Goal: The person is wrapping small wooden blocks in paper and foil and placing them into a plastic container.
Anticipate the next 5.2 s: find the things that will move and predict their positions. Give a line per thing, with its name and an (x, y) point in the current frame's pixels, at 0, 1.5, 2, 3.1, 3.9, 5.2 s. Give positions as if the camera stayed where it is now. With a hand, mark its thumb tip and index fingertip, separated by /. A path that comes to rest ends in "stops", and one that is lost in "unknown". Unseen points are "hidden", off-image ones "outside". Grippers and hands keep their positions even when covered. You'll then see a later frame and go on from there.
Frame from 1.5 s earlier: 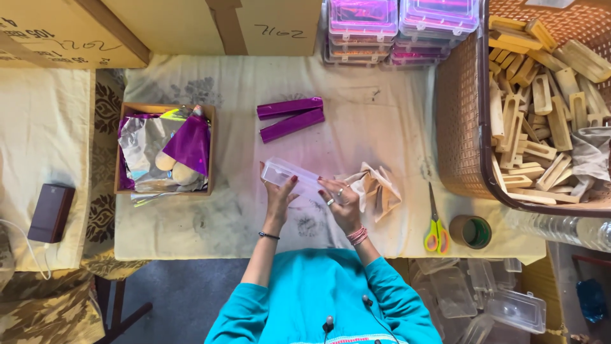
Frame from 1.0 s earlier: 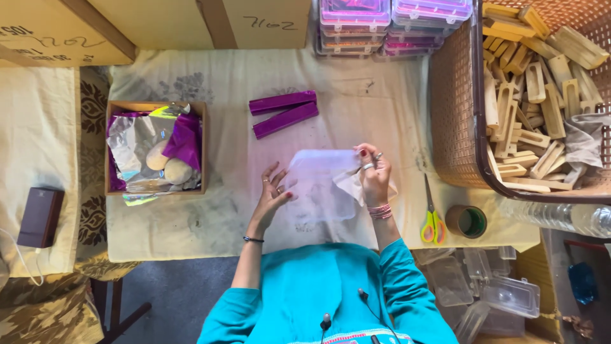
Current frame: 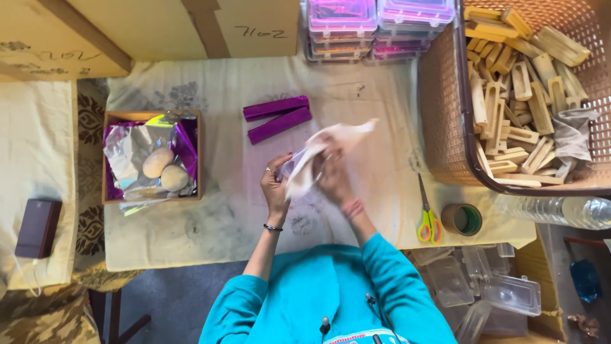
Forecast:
clear plastic hinged box: (298, 170) (309, 173) (303, 163) (316, 168) (293, 176) (308, 189)
pale wiping cloth: (325, 150) (295, 208) (305, 186) (314, 155) (368, 163) (338, 173)
left hand: (294, 169)/(289, 157) (276, 174)/(292, 179) (275, 176)/(286, 177) (304, 184)/(300, 177) (271, 177)/(280, 177) (295, 178)/(305, 188)
right hand: (308, 171)/(306, 150) (307, 207)/(296, 201) (311, 186)/(312, 185) (317, 166)/(319, 154) (394, 178)/(398, 168) (330, 191)/(323, 178)

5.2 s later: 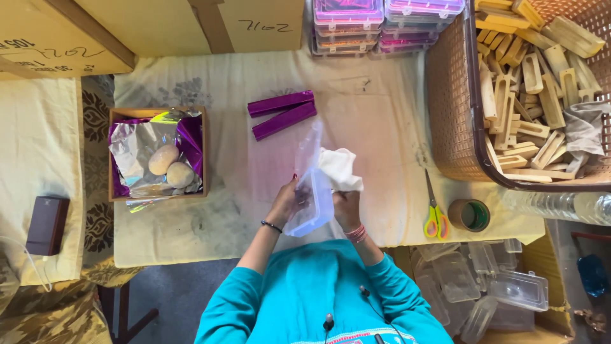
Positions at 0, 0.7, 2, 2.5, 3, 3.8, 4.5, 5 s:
clear plastic hinged box: (310, 186) (284, 157) (307, 172) stops
pale wiping cloth: (340, 170) (331, 209) (392, 181) stops
purple foil-wrapped block: (284, 121) (284, 121) (295, 110) (294, 120) (294, 121) (300, 127) (306, 157) (322, 192)
left hand: (297, 176)/(307, 185) (266, 170)/(277, 165) (291, 123)/(283, 113) (289, 130)/(275, 117) (290, 132)/(280, 122) (292, 136)/(291, 131) (299, 168)/(304, 163) (290, 205)/(264, 196)
right hand: (332, 188)/(325, 175) (336, 215)/(331, 210) (329, 198)/(324, 190) (328, 199)/(323, 191) (328, 199)/(323, 192) (332, 193)/(328, 188) (323, 165)/(316, 149) (341, 190)/(337, 184)

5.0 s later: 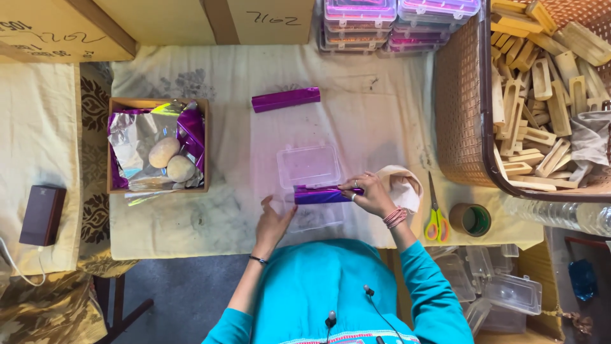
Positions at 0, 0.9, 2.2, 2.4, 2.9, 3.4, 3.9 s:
purple foil-wrapped block: (327, 195) (308, 193) (307, 182) stops
purple foil-wrapped block: (285, 98) (285, 98) (295, 100) (296, 99) (291, 101) (290, 103) (309, 127)
left hand: (292, 205)/(266, 194) (279, 178)/(278, 166) (285, 104)/(280, 96) (285, 107)/(282, 98) (283, 112)/(282, 88) (279, 114)/(280, 99) (296, 137)/(300, 119)
right hand: (345, 194)/(341, 187) (322, 186)/(317, 185) (337, 186)/(333, 177) (336, 187)/(331, 178) (336, 185)/(331, 177) (335, 186)/(330, 177) (336, 170)/(335, 153)

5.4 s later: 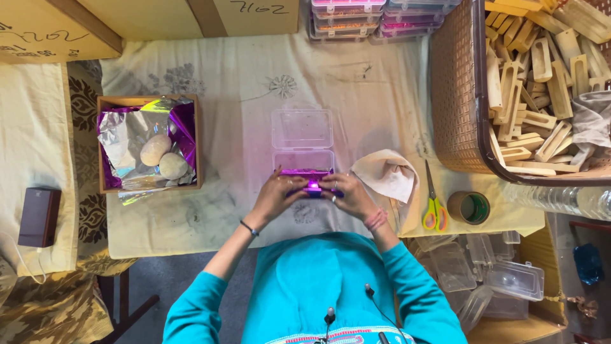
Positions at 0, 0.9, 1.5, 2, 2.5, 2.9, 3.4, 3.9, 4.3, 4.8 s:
clear plastic hinged box: (304, 151) (304, 151) (304, 151) (304, 151) (305, 153) (304, 169) (305, 171) (307, 167) (311, 158) outside
purple foil-wrapped block: (304, 175) (304, 175) (304, 175) (304, 175) (304, 175) (305, 179) (305, 181) (307, 176) (313, 166) outside
purple foil-wrapped block: (305, 181) (305, 162) (300, 160) (304, 161) (304, 162) (303, 163) (304, 165) (307, 160) (308, 150) outside
left hand: (305, 196)/(306, 184) (265, 151)/(270, 151) (281, 163)/(281, 159) (282, 164)/(277, 157) (283, 166)/(268, 155) (285, 173)/(267, 156) (285, 174)/(273, 157) (292, 175)/(277, 154) (280, 167)/(277, 157) (297, 175)/(283, 155)
right hand: (323, 195)/(320, 184) (321, 156)/(320, 152) (312, 158)/(312, 153) (328, 152)/(335, 151) (356, 126)/(335, 126) (333, 164)/(326, 174) (317, 187)/(337, 162) (320, 183)/(339, 160) (319, 177)/(307, 161) outside

